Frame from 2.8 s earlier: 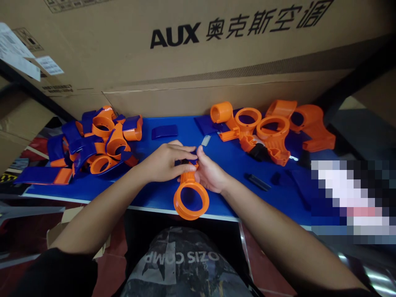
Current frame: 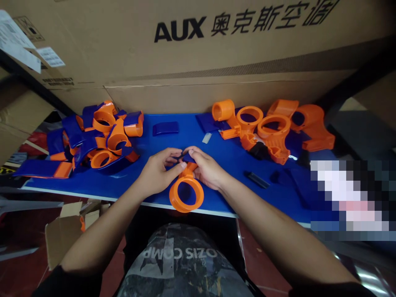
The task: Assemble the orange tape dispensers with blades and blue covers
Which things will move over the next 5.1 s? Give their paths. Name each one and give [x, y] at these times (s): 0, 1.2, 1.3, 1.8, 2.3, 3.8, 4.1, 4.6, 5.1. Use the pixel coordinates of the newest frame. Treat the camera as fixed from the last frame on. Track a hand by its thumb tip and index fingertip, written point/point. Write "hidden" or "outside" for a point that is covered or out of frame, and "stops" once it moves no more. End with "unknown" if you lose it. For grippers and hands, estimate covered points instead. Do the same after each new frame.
orange tape dispenser frame: [187, 187] [188, 160] [185, 155] [177, 139] [193, 129] [182, 153] [181, 153] [181, 155] [183, 159]
blue plastic cover: [165, 128] [155, 152] [156, 173] [168, 175] [176, 160] stops
small blue plastic clip: [185, 155] [204, 144] [203, 142] [196, 146] hidden hidden hidden hidden hidden
left hand: [184, 164]/[183, 152] [168, 156]/[151, 123] [167, 176]/[148, 146] [166, 163]/[158, 150] [186, 167]/[168, 138] [173, 166]/[186, 152] [172, 166]/[182, 152] [172, 165]/[187, 153] [176, 165]/[190, 156]
right hand: [188, 150]/[185, 152] [215, 133]/[201, 139] [213, 131]/[201, 138] [200, 137]/[194, 140] [211, 132]/[192, 141] [191, 145]/[184, 160] [191, 146]/[182, 162] [190, 148]/[179, 150] [189, 149]/[179, 149]

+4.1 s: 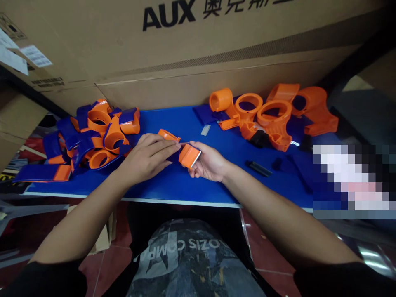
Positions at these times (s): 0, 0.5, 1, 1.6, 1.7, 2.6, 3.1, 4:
orange tape dispenser frame: [179, 148] [180, 150] [182, 154] [186, 160] [186, 160] [185, 162] [183, 164] [183, 148]
blue plastic cover: [174, 153] [176, 154] [175, 156] [174, 151] [173, 150] [176, 152] [174, 154] [180, 134]
left hand: [171, 161]/[181, 146] [172, 160]/[186, 147] [175, 160]/[189, 150] [173, 162]/[188, 151] [173, 161]/[189, 150] [183, 154]/[180, 151] [182, 153]/[180, 156] [177, 151]/[147, 127]
right hand: [189, 139]/[181, 156] [188, 142]/[178, 145] [188, 143]/[178, 144] [186, 145]/[177, 144] [186, 145]/[177, 144] [185, 147]/[176, 147] [184, 146]/[176, 147] [201, 135]/[188, 152]

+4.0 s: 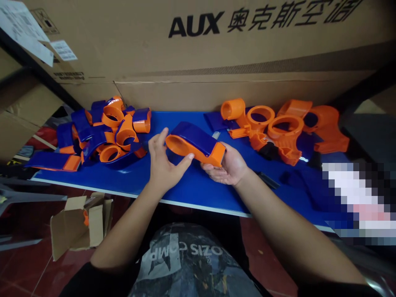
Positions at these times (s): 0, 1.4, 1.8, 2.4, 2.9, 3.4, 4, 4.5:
orange tape dispenser frame: [195, 152] [162, 116] stops
orange tape dispenser frame: [236, 116] [236, 116] [236, 116] [239, 115] [206, 89] [180, 149] [227, 134] [242, 133]
blue plastic cover: [216, 121] [216, 121] [216, 121] [229, 133] [224, 138] [203, 144] stops
left hand: [189, 153]/[163, 127] [223, 128]/[218, 114] [193, 115]/[193, 114] [243, 102]/[229, 98] [203, 69]/[203, 63] [184, 136]/[188, 128] [210, 99]/[208, 99] [215, 137]/[212, 131]
right hand: [212, 141]/[198, 156] [218, 143]/[224, 140] [218, 140]/[230, 128] [209, 141]/[223, 127] [204, 146]/[217, 134] [197, 150]/[204, 136] [224, 143]/[230, 131] [241, 137]/[245, 131]

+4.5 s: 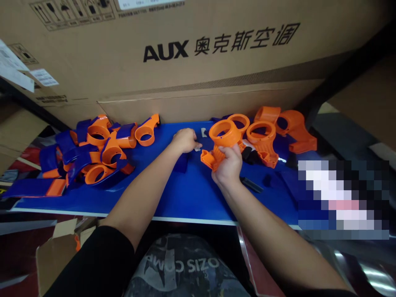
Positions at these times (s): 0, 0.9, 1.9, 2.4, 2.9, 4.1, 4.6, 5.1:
orange tape dispenser frame: [222, 142] [199, 150] stops
small metal blade: [198, 148] [186, 175] [188, 175] hidden hidden hidden hidden hidden
black plastic roller: [252, 185] [252, 185] [252, 185] [252, 185] [252, 185] [208, 181] [181, 174] [194, 177]
left hand: [200, 146]/[196, 140] [183, 176]/[187, 173] [186, 168]/[181, 170] [195, 169]/[184, 162] [194, 180]/[196, 176] [220, 187]/[221, 176] [183, 178]/[178, 166] [200, 178]/[197, 173]
right hand: [220, 146]/[223, 140] [201, 154]/[199, 146] [201, 150]/[197, 146] stops

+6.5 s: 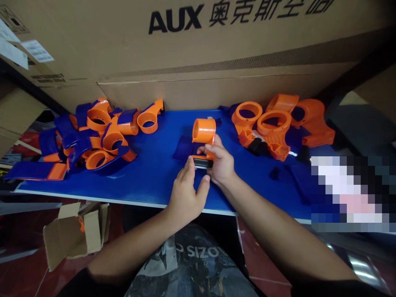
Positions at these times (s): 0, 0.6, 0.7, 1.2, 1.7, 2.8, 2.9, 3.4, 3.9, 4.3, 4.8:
orange tape dispenser frame: [205, 139] [201, 132] [205, 131] [232, 122] [230, 121] [199, 132] stops
small metal blade: [200, 167] [192, 158] [195, 157] hidden hidden hidden hidden hidden hidden hidden hidden
black plastic roller: [202, 163] [195, 156] [197, 154] [215, 144] [215, 145] [200, 158] stops
small blue plastic clip: [218, 122] [218, 122] [218, 122] [215, 119] [212, 123] [183, 157] [186, 154] [187, 156] [186, 160] [187, 160] [183, 155]
left hand: [208, 179]/[196, 154] [195, 162]/[191, 149] [199, 159]/[195, 148] [215, 122]/[222, 109] [212, 131]/[218, 124] [189, 157]/[182, 146] [191, 159]/[186, 146] [193, 159]/[190, 150] [189, 148]/[186, 149] [188, 149]/[189, 150] [186, 149]/[184, 148]
right hand: [206, 145]/[204, 137] [194, 153]/[199, 130] [199, 150]/[206, 128] [216, 138]/[231, 118] [214, 138]/[230, 116] [200, 154]/[201, 127] [201, 154]/[201, 127] [199, 155]/[198, 129] [199, 156]/[199, 131] stops

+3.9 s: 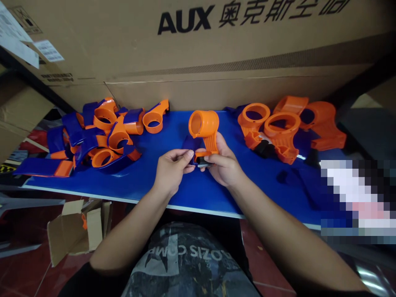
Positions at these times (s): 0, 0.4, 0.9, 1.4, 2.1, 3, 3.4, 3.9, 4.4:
small blue plastic clip: [192, 160] [193, 160] [189, 156] [192, 162] [194, 157] [199, 155] [197, 156] [198, 160] [201, 164]
left hand: [195, 148]/[192, 149] [195, 149]/[194, 151] [192, 149]/[190, 149] [197, 161]/[200, 149] [197, 155]/[196, 149] [203, 159]/[199, 151] [201, 159]/[198, 152] [208, 160]/[198, 157] [205, 175]/[210, 150]

